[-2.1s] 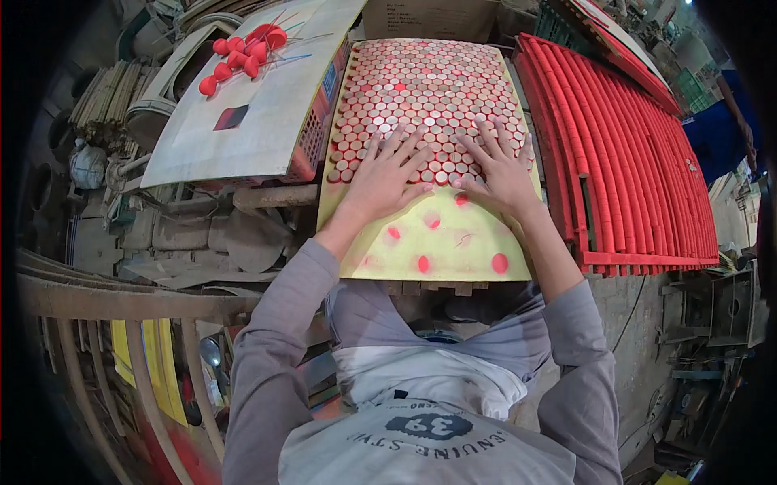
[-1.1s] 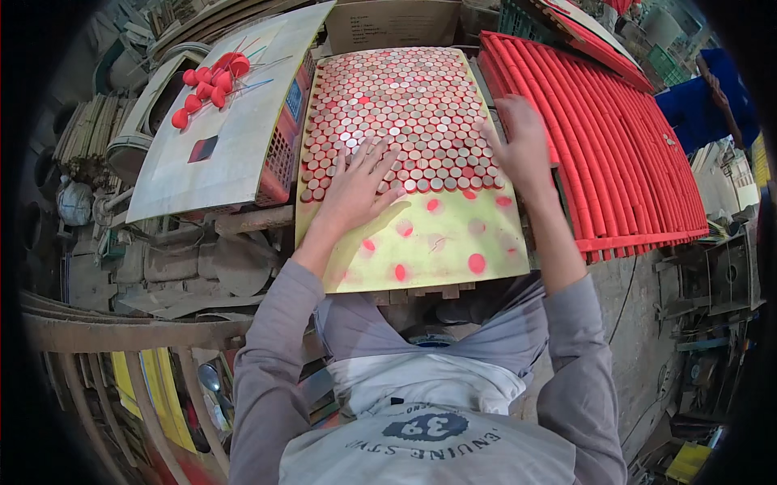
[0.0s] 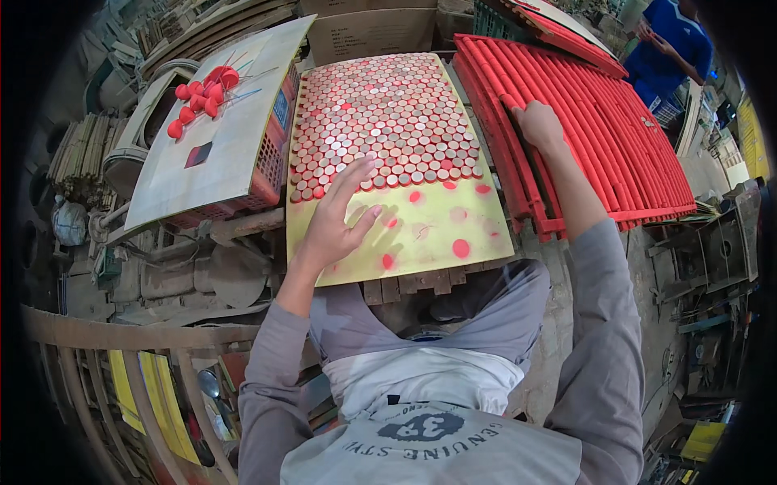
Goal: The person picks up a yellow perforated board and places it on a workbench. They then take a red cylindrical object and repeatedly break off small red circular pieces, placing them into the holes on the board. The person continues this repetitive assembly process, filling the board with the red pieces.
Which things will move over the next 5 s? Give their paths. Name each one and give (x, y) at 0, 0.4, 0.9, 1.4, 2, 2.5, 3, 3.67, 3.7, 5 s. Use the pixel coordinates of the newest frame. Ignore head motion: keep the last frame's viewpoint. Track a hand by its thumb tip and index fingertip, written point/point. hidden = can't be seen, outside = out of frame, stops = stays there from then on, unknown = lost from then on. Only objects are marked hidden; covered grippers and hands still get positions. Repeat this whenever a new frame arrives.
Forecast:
long red stick of stacked discs: (514, 107) (479, 127) (361, 227) (331, 207) (345, 219) (373, 242) (386, 257) (385, 265) (385, 265) (256, 270)
short red stack of discs: hidden hidden (444, 232) hidden hidden (418, 153) stops
short red stack of discs: hidden hidden (424, 227) (415, 184) (406, 139) stops
left hand: (377, 211)/(373, 165) (416, 211)/(407, 159) (373, 233)/(369, 217) (337, 205)/(333, 193) (353, 217)/(346, 202) (378, 245)/(375, 226) (389, 259)/(384, 234) (381, 270)/(377, 247) (380, 272)/(377, 248) (250, 263)/(243, 252)
right hand: (513, 108)/(525, 117) (483, 125)/(491, 147) (387, 215)/(395, 230) (374, 135)/(393, 137) (382, 119)/(396, 117) (386, 239)/(386, 221) (397, 257)/(396, 234) (390, 265)/(388, 245) (391, 267)/(388, 247) (262, 243)/(263, 232)

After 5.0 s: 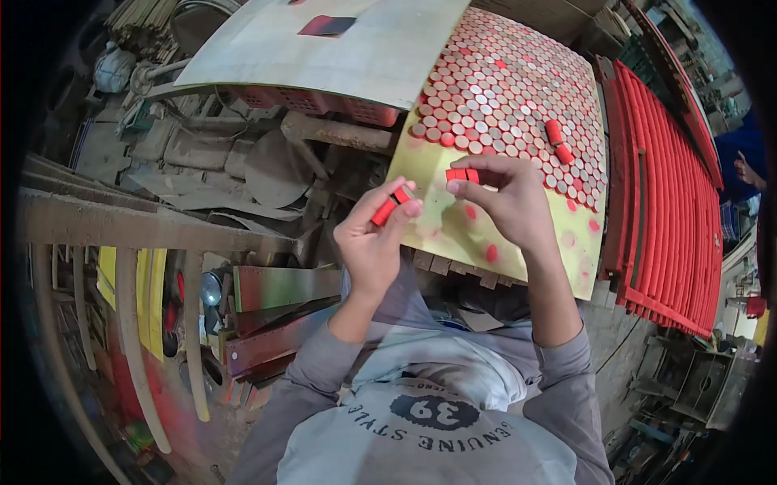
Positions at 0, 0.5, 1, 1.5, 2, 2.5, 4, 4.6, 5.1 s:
long red stick of stacked discs: (388, 207) (361, 173) (393, 144) (394, 137) (388, 136) (393, 134) (433, 183) (430, 186) (410, 165)
left hand: (413, 205)/(404, 182) (378, 166)/(379, 156) (410, 143)/(400, 133) (414, 138)/(404, 125) (414, 140)/(400, 116) (418, 139)/(405, 114) (476, 180)/(475, 178) (467, 184)/(464, 190) (448, 154)/(441, 139)
right hand: (453, 190)/(453, 172) (418, 155)/(425, 146) (428, 146)/(434, 134) (431, 141)/(445, 135) (429, 140)/(444, 130) (449, 149)/(460, 144) (500, 172)/(496, 160) (481, 146)/(488, 146) (488, 146)/(496, 147)

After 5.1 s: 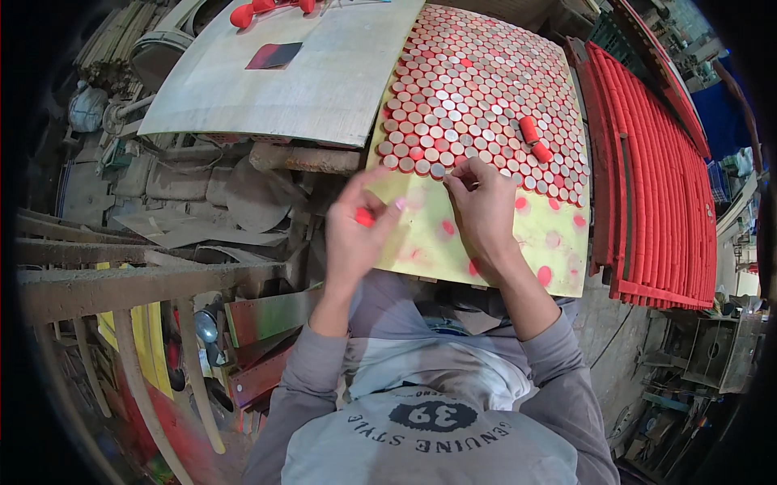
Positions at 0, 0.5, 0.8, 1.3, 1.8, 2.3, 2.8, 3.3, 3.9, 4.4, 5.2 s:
long red stick of stacked discs: (364, 217) (366, 173) (402, 212) (499, 246) (493, 239) (451, 215) (451, 219) (492, 232) (527, 247) (560, 280) (527, 279)
left hand: (403, 200)/(394, 182) (402, 176)/(376, 144) (429, 205)/(425, 174) (494, 249)/(494, 231) (489, 235)/(490, 219) (454, 226)/(451, 205) (455, 231)/(451, 206) (485, 241)/(492, 218) (517, 260)/(526, 233) (579, 290)/(559, 265) (529, 252)/(521, 288)
right hand: (449, 178)/(458, 177) (449, 187)/(463, 182) (459, 238)/(469, 204) (501, 261)/(508, 237) (508, 226)/(504, 218) (487, 203)/(494, 186) (483, 187)/(489, 180) (494, 239)/(492, 229) (531, 246)/(516, 239) (573, 251)/(543, 280) (546, 261)/(552, 258)

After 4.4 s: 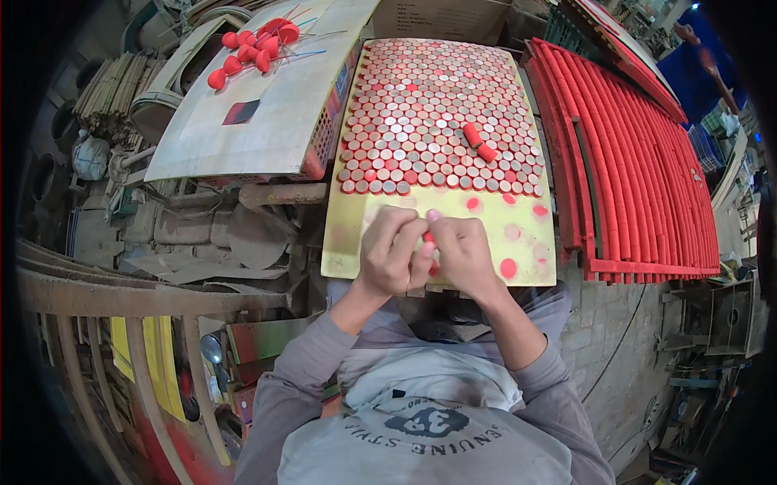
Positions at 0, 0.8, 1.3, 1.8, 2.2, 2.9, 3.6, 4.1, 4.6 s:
long red stick of stacked discs: (429, 238) (404, 242) (396, 236) (389, 230) hidden hidden hidden hidden hidden
short red stack of discs: (486, 153) (486, 153) (486, 153) (486, 153) (486, 153) (486, 153) (486, 153) (490, 157) (471, 236)
left hand: (438, 239)/(421, 224) (395, 218)/(403, 252) (386, 231)/(386, 238) (396, 237)/(389, 225) (417, 236)/(403, 211) (372, 202)/(330, 167) (373, 197)/(334, 164) (392, 218)/(373, 184) (478, 259)/(487, 235)
right hand: (432, 211)/(428, 244) (429, 228)/(439, 227) (418, 207)/(426, 195) (419, 203)/(430, 196) (427, 223)/(429, 208) (441, 200)/(451, 199) (454, 190)/(466, 192) (475, 170)/(487, 160) (495, 258)/(494, 240)

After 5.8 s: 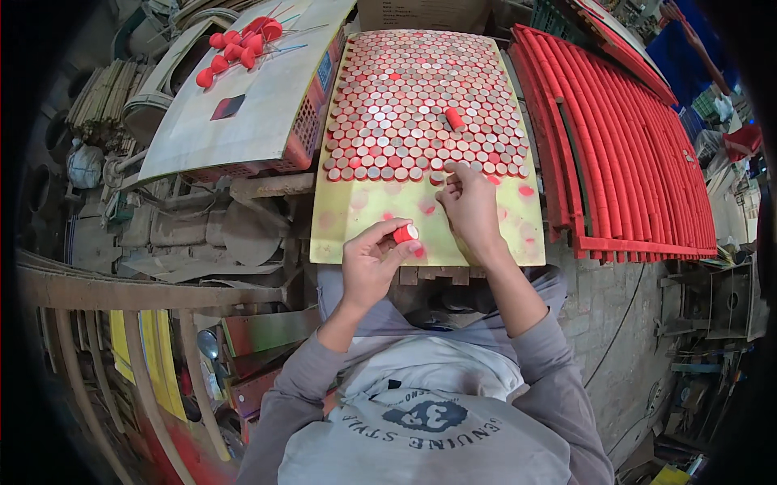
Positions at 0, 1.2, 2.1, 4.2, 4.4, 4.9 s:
short red stack of discs: (406, 233) (419, 209) (396, 208) hidden hidden hidden
short red stack of discs: (454, 119) (454, 119) (454, 119) (446, 115) (455, 132) (454, 269)
left hand: (414, 244)/(409, 221) (422, 216)/(416, 198) (398, 214)/(398, 198) (394, 217)/(387, 205) (381, 229)/(370, 203) (457, 269)/(464, 244)
right hand: (444, 192)/(447, 171) (441, 196)/(449, 181) (435, 180)/(444, 176) (434, 111)/(457, 110) (425, 142)/(439, 140) (465, 263)/(463, 253)

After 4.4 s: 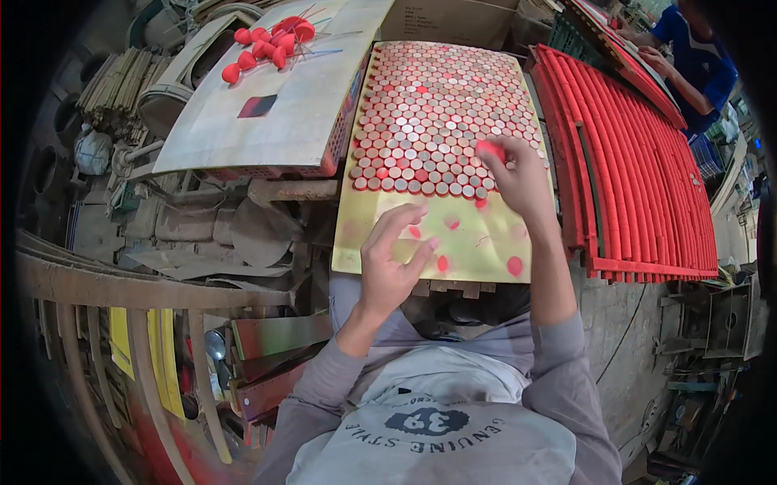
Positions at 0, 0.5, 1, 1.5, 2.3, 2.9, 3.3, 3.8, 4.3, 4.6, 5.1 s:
short red stack of discs: (489, 152) (491, 280) (461, 247) (453, 253) (460, 249) (511, 245) (504, 252) (479, 250) (469, 252) (468, 249) (452, 230)
left hand: (437, 245)/(429, 220) (500, 286)/(509, 263) (484, 249)/(480, 230) (476, 257)/(473, 236) (485, 255)/(476, 235) (525, 250)/(527, 230) (517, 255)/(520, 234) (503, 255)/(497, 238) (491, 259)/(486, 239) (492, 258)/(487, 237) (478, 239)/(472, 215)
right hand: (477, 164)/(487, 162) (509, 280)/(507, 271) (515, 209)/(520, 192) (512, 202)/(519, 192) (524, 196)/(529, 187) (538, 241)/(529, 235) (525, 250)/(518, 244) (518, 242)/(520, 229) (527, 211)/(537, 200) (509, 216)/(517, 206) (533, 200)/(540, 188)

